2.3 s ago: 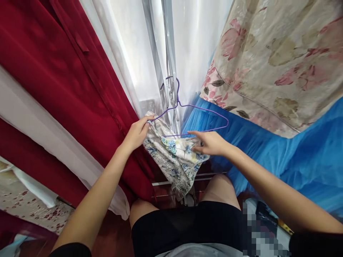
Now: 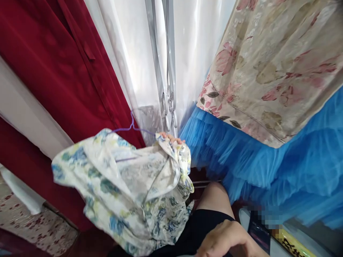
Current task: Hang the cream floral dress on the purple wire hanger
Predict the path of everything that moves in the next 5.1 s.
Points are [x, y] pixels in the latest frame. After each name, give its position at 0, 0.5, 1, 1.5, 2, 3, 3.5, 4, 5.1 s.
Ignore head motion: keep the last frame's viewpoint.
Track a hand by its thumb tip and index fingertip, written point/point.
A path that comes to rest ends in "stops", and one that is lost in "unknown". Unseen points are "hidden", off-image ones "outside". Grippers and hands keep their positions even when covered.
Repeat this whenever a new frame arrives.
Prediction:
cream dress with blue floral print: hidden hidden [159, 166] [160, 163] [166, 157] [167, 160] [161, 156] [176, 159] [202, 163]
right hand: outside/[210, 252] [203, 231]/[190, 229] [178, 174]/[179, 178] [174, 180]/[177, 184] [172, 187]/[177, 194] [170, 136]/[173, 141] [164, 154]/[171, 158] [172, 175]/[178, 182] unknown

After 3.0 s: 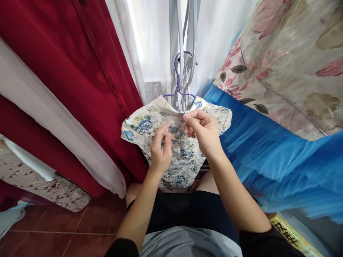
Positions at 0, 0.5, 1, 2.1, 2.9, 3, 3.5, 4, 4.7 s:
cream dress with blue floral print: [177, 143] [169, 139] [183, 142] [213, 150] [182, 142] [179, 136] [178, 143] [147, 184] [171, 145]
purple wire hanger: [178, 100] [178, 100] [178, 100] [178, 100] [178, 100] [178, 100] [180, 101] [123, 126] [217, 111]
left hand: [170, 136]/[170, 125] [141, 95]/[147, 103] [142, 139]/[143, 136] [189, 171]/[180, 173] [130, 123]/[130, 123] [129, 106]/[132, 106] [139, 96]/[139, 104] [136, 99]/[139, 116] [160, 131]/[171, 136]
right hand: [184, 115]/[186, 122] [172, 137]/[179, 141] [178, 159]/[184, 166] unknown

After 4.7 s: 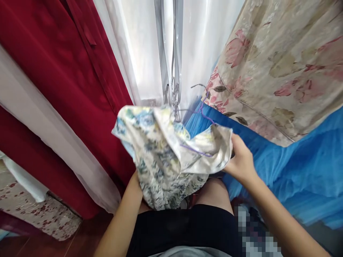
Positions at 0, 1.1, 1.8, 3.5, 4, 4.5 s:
cream dress with blue floral print: [166, 157] [175, 160] [185, 152] [193, 154] [216, 150] [202, 211]
purple wire hanger: [199, 127] [181, 120] stops
left hand: [155, 145]/[166, 149] [176, 194]/[173, 182] [185, 182]/[183, 179] [161, 157]/[162, 160] [208, 169]/[214, 172] [193, 202]/[189, 209]
right hand: [211, 154]/[218, 131] [182, 178]/[182, 188] [186, 179]/[185, 189] [205, 160]/[205, 170] [213, 174]/[196, 176] [212, 173]/[211, 191]

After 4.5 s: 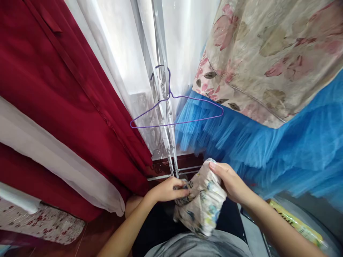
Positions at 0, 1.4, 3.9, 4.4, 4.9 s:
cream dress with blue floral print: [199, 201] [161, 157] hidden hidden [157, 157]
purple wire hanger: [174, 111] [174, 111] hidden hidden [157, 112]
left hand: [191, 193]/[187, 200] [130, 139]/[131, 137] unknown
right hand: [207, 164]/[207, 181] [186, 130]/[178, 125] [177, 185]/[172, 167] [185, 200]/[181, 206] [177, 175]/[177, 175]

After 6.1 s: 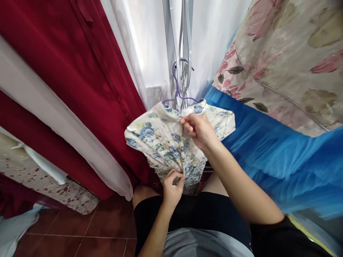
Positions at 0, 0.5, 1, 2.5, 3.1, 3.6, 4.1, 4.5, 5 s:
cream dress with blue floral print: [176, 144] [179, 151] [173, 135] [215, 159] [180, 147] [182, 136] [178, 146] [185, 139] [136, 196]
purple wire hanger: [180, 103] [180, 103] [180, 103] [180, 103] [180, 103] [180, 103] [177, 104] [167, 90] [138, 152]
left hand: [184, 176]/[183, 181] [176, 126]/[179, 119] [133, 102]/[135, 104] [187, 175]/[180, 176] [149, 143]/[145, 148] [134, 115]/[136, 114] [139, 105]/[136, 112] [152, 102]/[143, 113] [155, 107]/[173, 125]
right hand: [184, 115]/[183, 124] [182, 123]/[180, 133] [178, 142]/[181, 149] [246, 132]/[243, 130] [199, 110]/[196, 112] unknown

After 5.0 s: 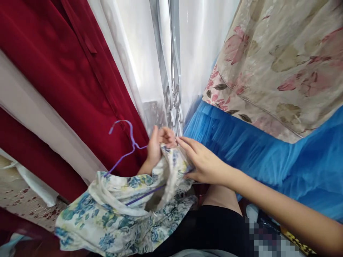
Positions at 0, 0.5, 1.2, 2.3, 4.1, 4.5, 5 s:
cream dress with blue floral print: [134, 211] [176, 154] [180, 160] [180, 151] [200, 151] [212, 151] [206, 208]
purple wire hanger: [137, 166] [198, 113] [183, 123] stops
left hand: [151, 122]/[168, 138] [152, 145]/[170, 144] [171, 181]/[167, 176] [192, 184]/[195, 188] [167, 157]/[169, 161] [203, 164]/[204, 165] [189, 201]/[185, 205]
right hand: [183, 171]/[178, 136] [220, 137]/[223, 114] [205, 172]/[203, 172] [199, 140]/[203, 153] [212, 164]/[213, 172] [208, 167]/[200, 179] [210, 209]/[212, 198]

